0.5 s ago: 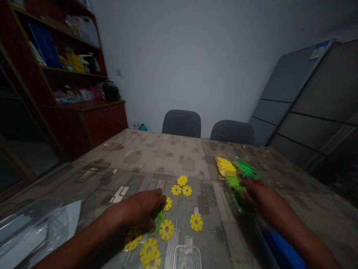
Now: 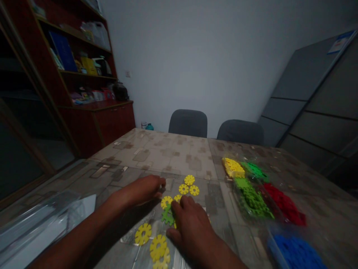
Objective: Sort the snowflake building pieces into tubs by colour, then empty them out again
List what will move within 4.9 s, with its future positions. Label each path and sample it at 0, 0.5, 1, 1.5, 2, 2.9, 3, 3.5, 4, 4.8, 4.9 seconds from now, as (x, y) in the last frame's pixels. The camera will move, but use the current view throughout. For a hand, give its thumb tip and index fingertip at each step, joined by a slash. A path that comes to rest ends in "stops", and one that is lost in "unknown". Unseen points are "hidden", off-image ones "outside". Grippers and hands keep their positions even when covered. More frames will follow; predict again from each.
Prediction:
light green snowflake piece: (168, 215) (178, 203) hidden hidden hidden hidden hidden hidden hidden hidden hidden
yellow snowflake piece: (167, 203) (167, 203) (167, 203) (167, 206) (175, 206) (178, 204) (178, 203) (182, 199) (184, 192) hidden hidden
yellow snowflake piece: (204, 222) (204, 222) (204, 222) (204, 222) (202, 225) (192, 210) (196, 197) (193, 195) (187, 190) (229, 162) hidden
yellow snowflake piece: (180, 228) (180, 228) (180, 228) (180, 228) (180, 228) (190, 212) (195, 199) hidden hidden hidden hidden
left hand: (158, 198)/(163, 193) (157, 207)/(164, 196) (159, 217)/(169, 203) (162, 215)/(169, 203) (177, 210)/(178, 205) (175, 208)/(177, 199) (174, 208)/(177, 199) (177, 202)/(179, 198) (181, 194)/(179, 189) (174, 196)/(179, 191) (164, 209)/(171, 200)
right hand: (171, 233)/(172, 212) (188, 209)/(181, 204) (270, 193)/(267, 196) (207, 231)/(203, 217) (207, 231)/(206, 222) (196, 215)/(193, 207) (198, 202)/(195, 193) (193, 194)/(193, 189) (188, 194)/(186, 192) (230, 162)/(227, 161) (218, 180)/(213, 179)

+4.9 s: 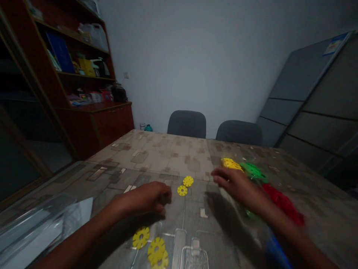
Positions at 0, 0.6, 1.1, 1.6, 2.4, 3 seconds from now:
yellow snowflake piece: (141, 238) (142, 238) (147, 248) (153, 252) (172, 209) (179, 211)
yellow snowflake piece: (157, 250) (164, 252) (185, 219) (181, 192) (187, 180) (190, 208)
yellow snowflake piece: (161, 262) (161, 262) (161, 262) (154, 254) (174, 211) (179, 213)
left hand: (163, 211)/(170, 201) (134, 241)/(150, 224) (144, 250)/(149, 240) outside/(154, 246) (168, 212)/(169, 210) (175, 211)/(172, 207)
right hand: (216, 180)/(211, 180) outside/(159, 243) (187, 228)/(180, 215) (180, 196)/(182, 189) (185, 178)/(187, 174) (186, 211)/(182, 207)

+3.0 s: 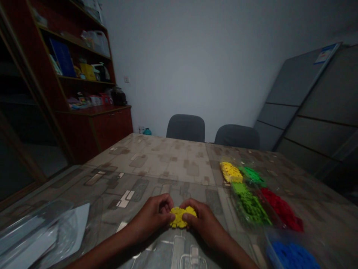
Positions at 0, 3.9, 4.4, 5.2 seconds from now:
clear plastic lid: hidden (143, 242) (209, 251) (232, 251)
left hand: (174, 217)/(171, 213) (138, 207)/(144, 198) (199, 245)/(200, 238) (205, 247)/(196, 238)

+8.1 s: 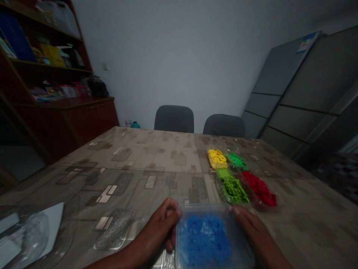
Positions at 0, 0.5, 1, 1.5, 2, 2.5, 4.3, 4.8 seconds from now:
clear plastic lid: (211, 236) (200, 238) (200, 238) (200, 237) (200, 237) (201, 237) (201, 238) (202, 234)
clear tub of blue pieces: (206, 240) (196, 242) (196, 243) (197, 241) (197, 242) (197, 243) (197, 244) (200, 240)
left hand: (184, 207)/(180, 215) (177, 209)/(170, 216) (177, 210)/(171, 214) (179, 205)/(173, 213) (179, 203)/(171, 213) (178, 204)/(173, 214) (181, 254)/(168, 207) unknown
right hand: (232, 209)/(226, 215) (223, 209)/(215, 213) (222, 206)/(215, 217) (221, 203)/(213, 215) (216, 199)/(222, 214) (217, 199)/(222, 214) (231, 225)/(219, 220) unknown

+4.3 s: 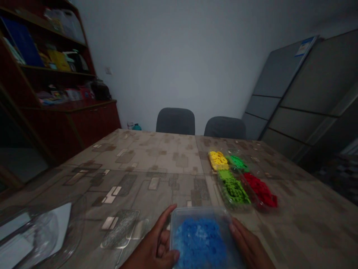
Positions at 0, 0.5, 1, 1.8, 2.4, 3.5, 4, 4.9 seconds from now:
clear plastic lid: (204, 238) (206, 234) (207, 230) (205, 224) (198, 224) (304, 176) (299, 176) (288, 175)
clear tub of blue pieces: (200, 242) (203, 238) (206, 235) (204, 229) (198, 229) (302, 181) (297, 180) (287, 179)

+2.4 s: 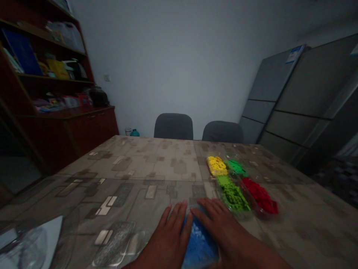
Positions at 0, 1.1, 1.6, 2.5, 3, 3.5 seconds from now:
clear plastic lid: (197, 235) (302, 180) (297, 180) (286, 179) stops
clear tub of blue pieces: (197, 241) (300, 185) (295, 185) (285, 183) stops
clear tub of light green pieces: (233, 195) (233, 195) (233, 195) (232, 194) (199, 223) (195, 230)
left hand: (182, 248)/(193, 218) (235, 264)/(235, 223) (224, 267)/(226, 227) (221, 196)/(223, 196) (207, 240)/(200, 245) (193, 243)/(189, 250)
right hand: outside/(192, 213) (304, 193)/(303, 174) unknown

